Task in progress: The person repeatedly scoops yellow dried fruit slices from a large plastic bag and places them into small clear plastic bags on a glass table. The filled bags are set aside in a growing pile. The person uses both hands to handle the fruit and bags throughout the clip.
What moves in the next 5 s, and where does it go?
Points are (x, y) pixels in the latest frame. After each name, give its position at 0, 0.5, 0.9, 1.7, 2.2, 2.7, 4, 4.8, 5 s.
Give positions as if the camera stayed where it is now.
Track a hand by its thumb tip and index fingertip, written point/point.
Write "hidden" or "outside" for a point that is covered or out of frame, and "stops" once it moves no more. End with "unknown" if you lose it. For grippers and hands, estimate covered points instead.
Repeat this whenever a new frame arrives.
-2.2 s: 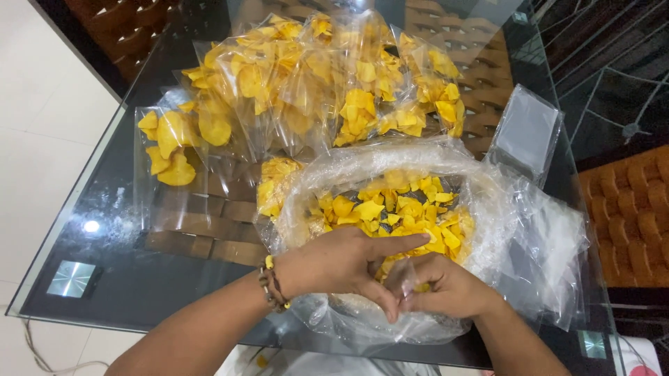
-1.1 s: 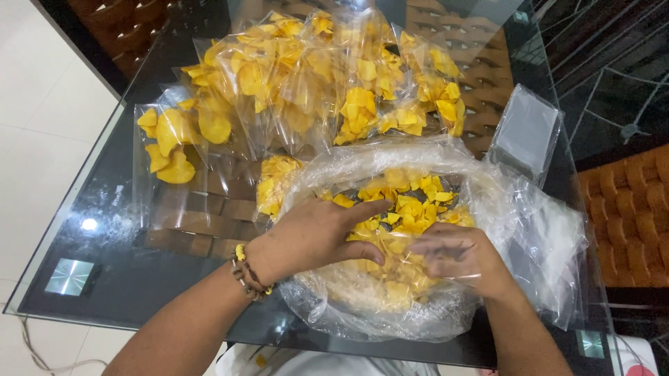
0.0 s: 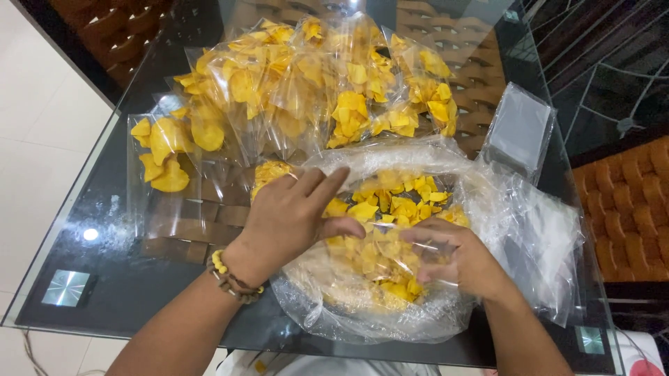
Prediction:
small clear plastic bag: (371, 251) (380, 251) (376, 249) (375, 256) (371, 258) (367, 256) (359, 237) (365, 234) (364, 235)
handful of yellow dried fruit slices: hidden hidden hidden hidden hidden hidden hidden (454, 214) (448, 240)
left hand: (364, 244)/(349, 180) (387, 274)/(400, 222) (379, 266)/(396, 224) (404, 288)/(406, 236) (398, 267)/(412, 240) (394, 256)/(406, 240) (377, 238)/(384, 214) stops
right hand: (412, 276)/(402, 233) (418, 273)/(405, 227) (418, 260)/(401, 247) (412, 273)/(402, 260) (404, 272)/(388, 248) (422, 259)/(399, 243) (413, 273)/(403, 228) (448, 230)/(450, 198) (448, 249)/(438, 221)

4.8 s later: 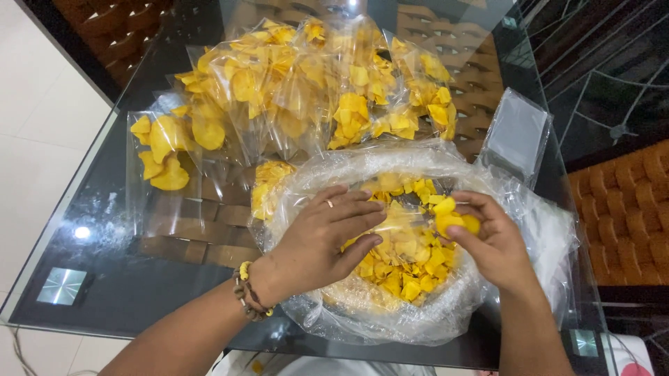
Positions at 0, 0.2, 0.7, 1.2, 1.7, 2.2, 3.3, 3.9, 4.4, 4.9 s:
small clear plastic bag: (368, 235) (367, 236) (367, 246) (367, 239) (367, 238) (367, 234) (390, 237) (384, 205) (390, 215) (381, 206)
handful of yellow dried fruit slices: (454, 217) (449, 243) (447, 237) (428, 230) (432, 215) (439, 204) hidden hidden hidden hidden
left hand: (379, 239)/(387, 217) (380, 241)/(387, 220) (383, 248)/(389, 222) (382, 243)/(389, 223) (380, 235)/(386, 216) (376, 232)/(382, 211) (374, 317)/(385, 175) (368, 264)/(375, 164) (383, 273)/(388, 179) (378, 257)/(373, 166)
right hand: (448, 233)/(450, 201) (448, 251)/(439, 223) (440, 244)/(422, 223) (428, 233)/(406, 218) (421, 222)/(402, 213) (429, 214)/(424, 212) (469, 242)/(471, 158) (440, 234)/(429, 219) (434, 276)/(435, 232) (384, 279)/(373, 231)

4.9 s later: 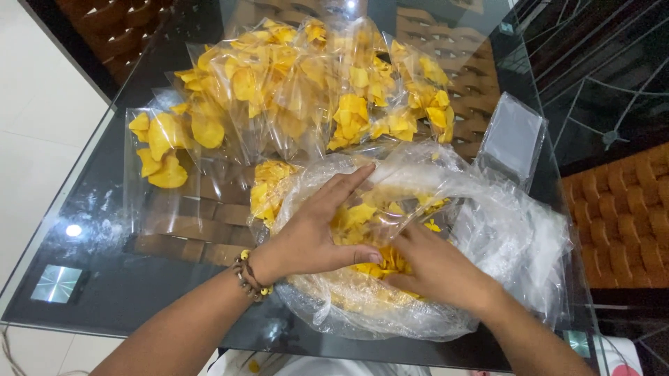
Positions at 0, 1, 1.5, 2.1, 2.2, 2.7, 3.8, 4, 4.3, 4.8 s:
small clear plastic bag: (382, 207) (396, 221) (377, 203) (363, 198) (362, 199) (380, 217) (388, 223) (390, 231) (402, 257) (375, 207)
left hand: (379, 258)/(373, 167) (384, 275)/(378, 180) (373, 243)/(360, 155) (352, 237)/(358, 158) (351, 245)/(360, 166) (365, 261)/(359, 161) (378, 273)/(366, 172) (374, 291)/(370, 173) (381, 317)/(375, 266) (364, 215)/(377, 193)
right hand: (383, 280)/(372, 232) (460, 204)/(460, 147) (509, 186)/(522, 161) (364, 268)/(348, 240) (367, 260)/(358, 242) (462, 218)/(451, 202) (442, 236)/(435, 212) (453, 221)/(444, 221) (480, 225)/(473, 234) (529, 167)/(536, 148)

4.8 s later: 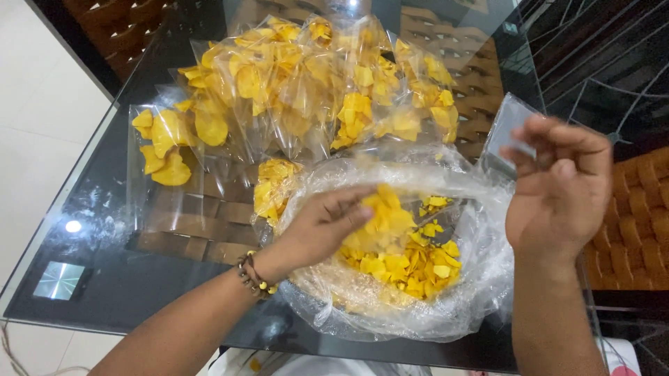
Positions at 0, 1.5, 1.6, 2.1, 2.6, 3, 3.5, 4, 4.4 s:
small clear plastic bag: (382, 204) (399, 220) (400, 221) (403, 221) (413, 224) (403, 216) (514, 141) (426, 119) (423, 121)
handful of yellow dried fruit slices: hidden (532, 189) (534, 171) (449, 177) hidden hidden hidden hidden hidden
left hand: (371, 212)/(384, 190) (376, 254)/(392, 221) (375, 254)/(393, 223) (377, 255)/(392, 217) (379, 254)/(396, 219) (379, 246)/(390, 214) (384, 260)/(387, 233) (383, 267)/(383, 245) (377, 267)/(378, 243)
right hand: (538, 166)/(546, 147) (548, 176)/(561, 169) (548, 155)/(566, 152) (452, 204)/(455, 184) (472, 206)/(460, 190) (452, 250)/(436, 159) (570, 98)/(566, 104) (464, 63)/(466, 51) (592, 154)/(567, 168)

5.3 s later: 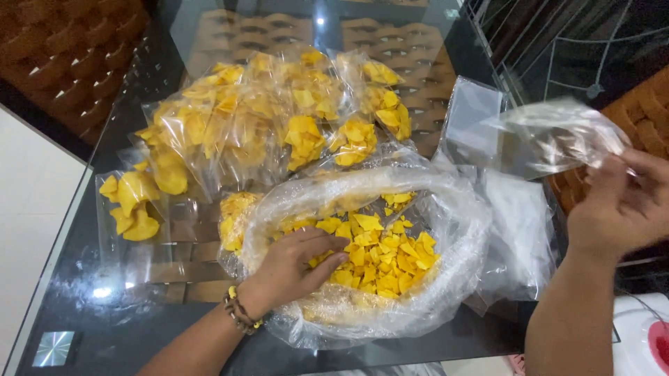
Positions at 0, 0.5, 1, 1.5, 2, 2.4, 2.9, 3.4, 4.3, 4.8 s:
small clear plastic bag: (559, 136) (378, 217) (376, 212) (368, 225) (369, 220) (370, 216) (369, 215) (378, 232) (352, 250) (345, 289)
left hand: (346, 257)/(350, 247) (332, 239)/(329, 203) (319, 221)/(323, 224) (327, 227)/(323, 232) (328, 228)/(330, 223) (325, 231)/(334, 211) (335, 243)/(337, 221) (335, 253)/(345, 240) (309, 242)/(309, 217) (377, 295)/(380, 271)
right hand: (614, 158)/(619, 162) (457, 201)/(458, 204) (438, 194)/(439, 197) (424, 210)/(418, 191) (425, 205)/(413, 204) (432, 188)/(422, 188) (427, 202)/(417, 183) (436, 199)/(424, 202) (400, 251)/(409, 252) (389, 284)/(398, 277)

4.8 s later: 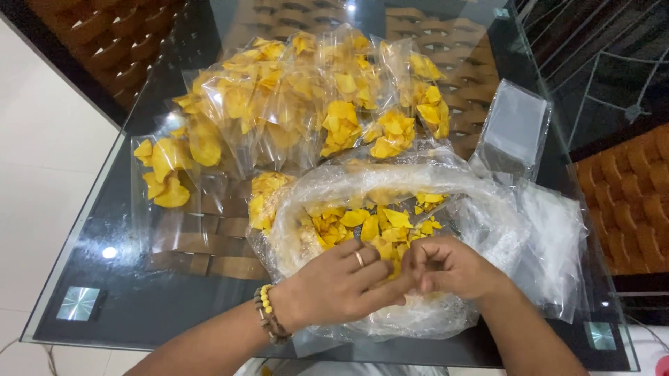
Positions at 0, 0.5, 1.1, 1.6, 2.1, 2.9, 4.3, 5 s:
small clear plastic bag: (371, 287) (356, 302) (368, 292) (363, 267) (368, 270) (365, 236) (311, 208) (304, 208)
left hand: (406, 297)/(413, 274) (399, 285)/(405, 284) (402, 294)/(419, 294) (408, 305)/(408, 247) (407, 311)/(406, 248) (381, 258)/(380, 245) (349, 232)/(346, 216) (338, 222)/(339, 209)
right hand: (415, 288)/(423, 281) (408, 265)/(414, 266) (393, 274)/(373, 271) (387, 281)/(375, 256) (400, 299)/(378, 249) (449, 221)/(440, 216) (394, 196)/(405, 211) (344, 238)/(357, 248)

